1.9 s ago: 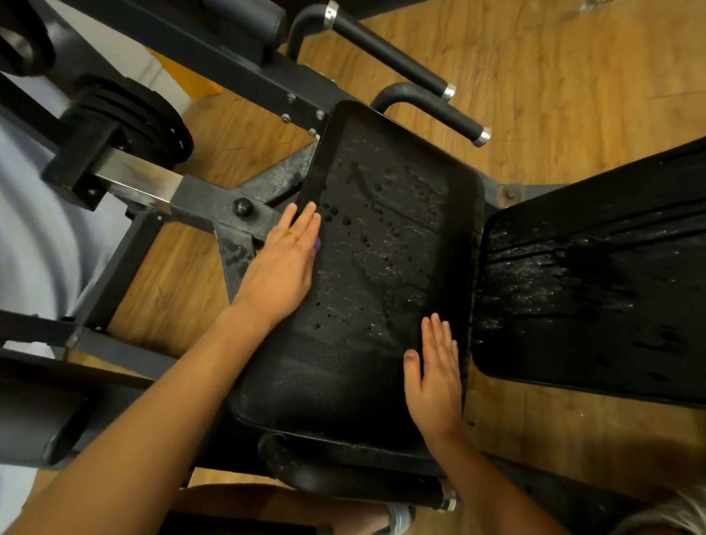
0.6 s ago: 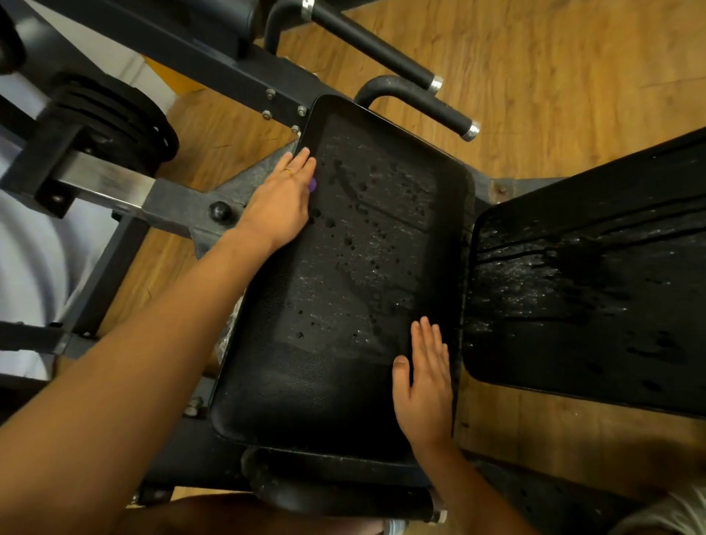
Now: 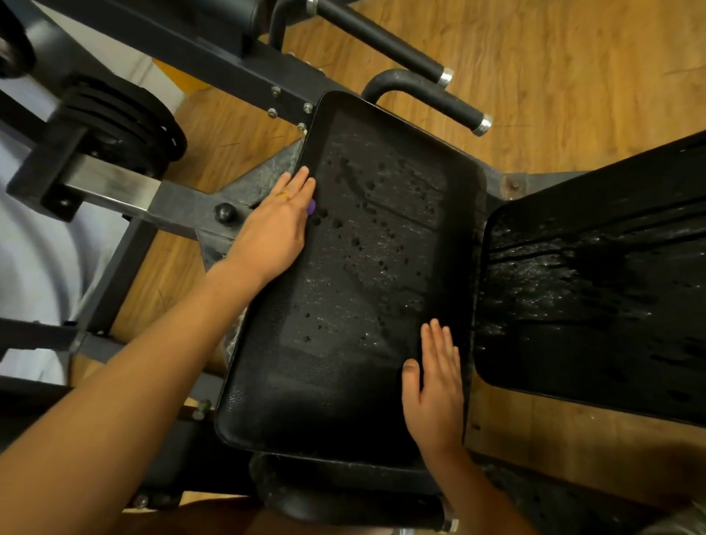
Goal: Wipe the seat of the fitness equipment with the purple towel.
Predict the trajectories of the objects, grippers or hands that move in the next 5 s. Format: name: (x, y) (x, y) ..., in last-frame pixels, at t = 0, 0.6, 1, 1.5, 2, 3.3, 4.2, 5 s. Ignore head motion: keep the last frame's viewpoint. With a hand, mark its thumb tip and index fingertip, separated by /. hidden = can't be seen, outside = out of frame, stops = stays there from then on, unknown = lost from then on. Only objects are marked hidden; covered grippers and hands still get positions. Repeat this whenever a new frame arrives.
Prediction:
small purple towel: (311, 206) (320, 172) (331, 146) (339, 128) (346, 113) hidden hidden hidden
left hand: (305, 205)/(308, 170) (316, 172)/(315, 140) (323, 144)/(324, 113) (329, 131)/(334, 97) (337, 113)/(344, 80) (259, 384)/(311, 339) (368, 388)/(406, 366) (374, 388)/(409, 359)
right hand: (415, 359)/(430, 326) (426, 310)/(435, 282) (423, 293)/(437, 266) stops

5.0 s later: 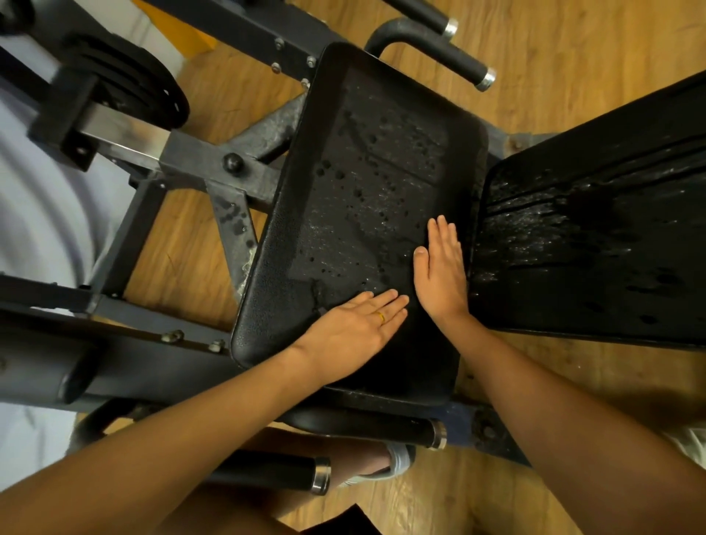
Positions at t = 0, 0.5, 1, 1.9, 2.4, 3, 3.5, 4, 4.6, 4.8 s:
small purple towel: hidden (304, 290) (291, 280) (304, 252) (314, 193) (328, 151) (320, 167) (337, 122) (351, 85) (359, 64)
left hand: (374, 326)/(407, 301) (275, 319)/(298, 261) (288, 287)/(299, 256) (293, 260)/(291, 216) (307, 199)/(305, 161) (323, 149)/(319, 117) (318, 164)/(314, 129) (331, 125)/(329, 90) (348, 78)/(346, 50) (353, 63)/(353, 35)

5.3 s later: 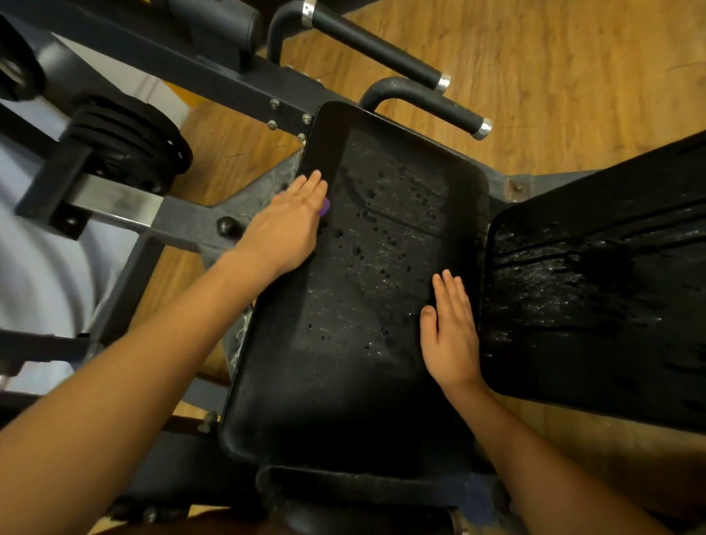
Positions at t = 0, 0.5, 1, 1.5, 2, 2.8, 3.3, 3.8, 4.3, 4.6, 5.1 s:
small purple towel: (324, 206) (306, 334) (336, 345) (367, 357) (398, 369) (360, 371) (402, 361) (421, 321) (420, 303) (425, 289) (439, 236)
left hand: (312, 218)/(319, 179) (296, 347)/(314, 304) (341, 375)/(360, 326) (350, 381)/(360, 328) (401, 377)/(386, 322) (310, 372)/(293, 318) stops
right hand: (432, 306)/(440, 275) (432, 305)/(441, 274) (432, 305)/(442, 275) (432, 305)/(442, 275) (432, 305)/(441, 276) (335, 388)/(381, 342) (397, 379)/(419, 340) (422, 334)/(441, 305) (424, 308)/(439, 281) (428, 306)/(444, 277) (442, 245)/(455, 223)

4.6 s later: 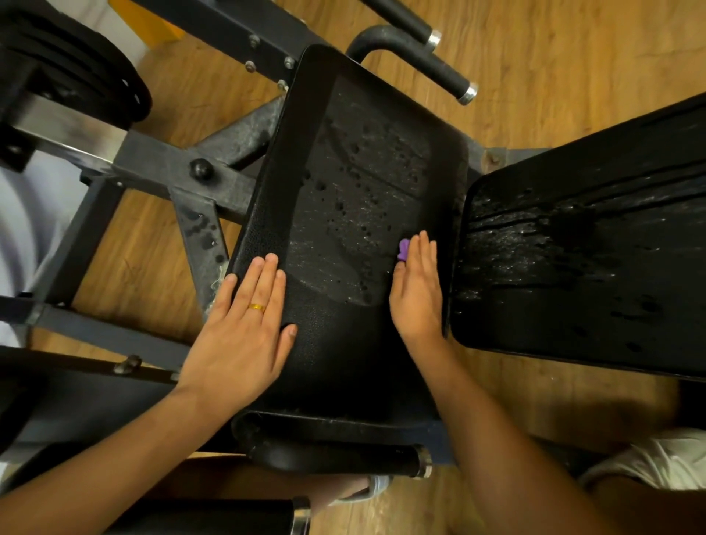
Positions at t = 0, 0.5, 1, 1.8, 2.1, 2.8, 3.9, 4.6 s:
small purple towel: (404, 249) (420, 199) (424, 187) (416, 211) (403, 284) (348, 323) (283, 285) (387, 321)
left hand: (290, 321)/(273, 268) (290, 321)/(273, 269) (290, 322)/(271, 270) (289, 322)/(273, 269) (289, 320)/(262, 263) (288, 318)/(260, 262) (281, 314)/(262, 261) (289, 302)/(263, 249)
right hand: (406, 265)/(422, 239) (422, 208)/(436, 187) (427, 188)/(439, 169) (419, 228)/(427, 205) (402, 302)/(411, 280) (357, 342)/(355, 308) (292, 297)/(281, 259) (377, 319)/(378, 293)

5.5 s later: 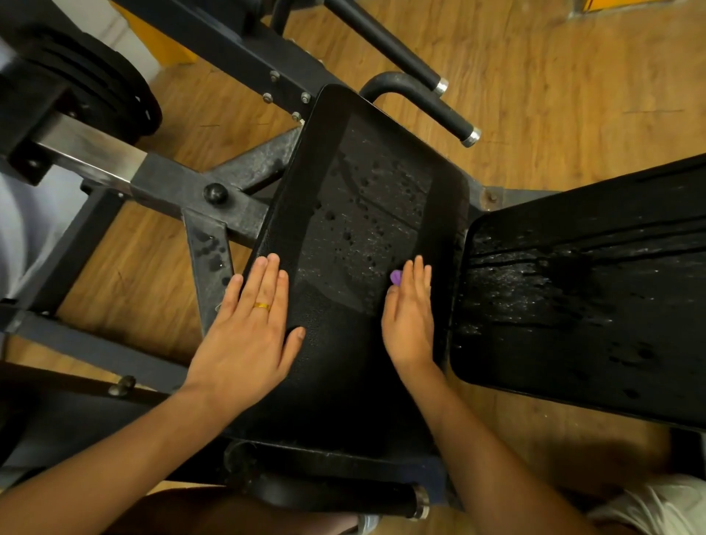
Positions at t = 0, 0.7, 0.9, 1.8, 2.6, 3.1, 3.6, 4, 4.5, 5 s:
small purple towel: (396, 278) (406, 282) (400, 297) (407, 269) (414, 239) (427, 180) (403, 286) (370, 332) (361, 322) (294, 297)
right hand: (398, 291)/(414, 268) (393, 292)/(422, 265) (390, 302)/(416, 269) (409, 274)/(419, 249) (415, 246)/(420, 225) (426, 186)/(430, 170) (403, 294)/(411, 269) (372, 341)/(382, 311) (363, 336)/(367, 301) (300, 311)/(294, 268)

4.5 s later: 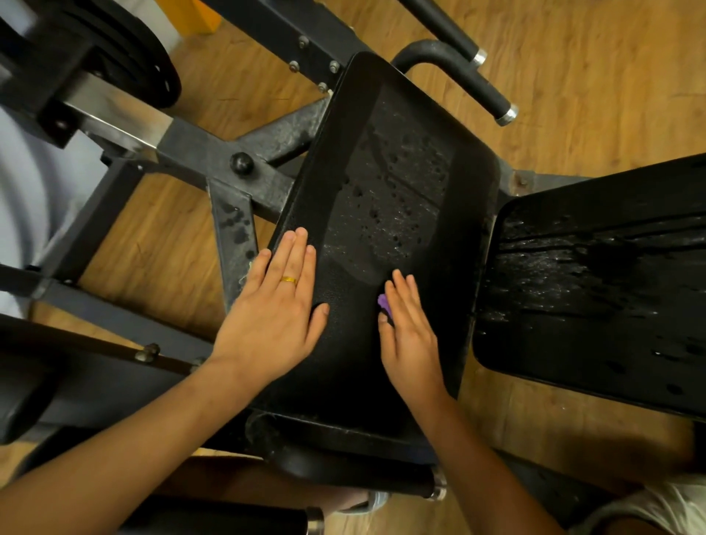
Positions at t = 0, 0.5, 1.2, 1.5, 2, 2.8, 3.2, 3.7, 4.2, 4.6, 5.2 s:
small purple towel: (384, 303) (319, 274) (407, 310) (431, 242) (427, 253) (442, 211) (406, 307) (313, 265) (411, 311) (424, 257) (416, 280)
right hand: (385, 317)/(391, 282) (325, 288)/(320, 244) (407, 323)/(418, 288) (431, 254)/(442, 230) (426, 261)/(440, 236) (441, 219)/(451, 198) (405, 314)/(417, 281) (318, 275)/(305, 228) (413, 326)/(413, 290) (421, 267)/(439, 242) (413, 289)/(423, 258)

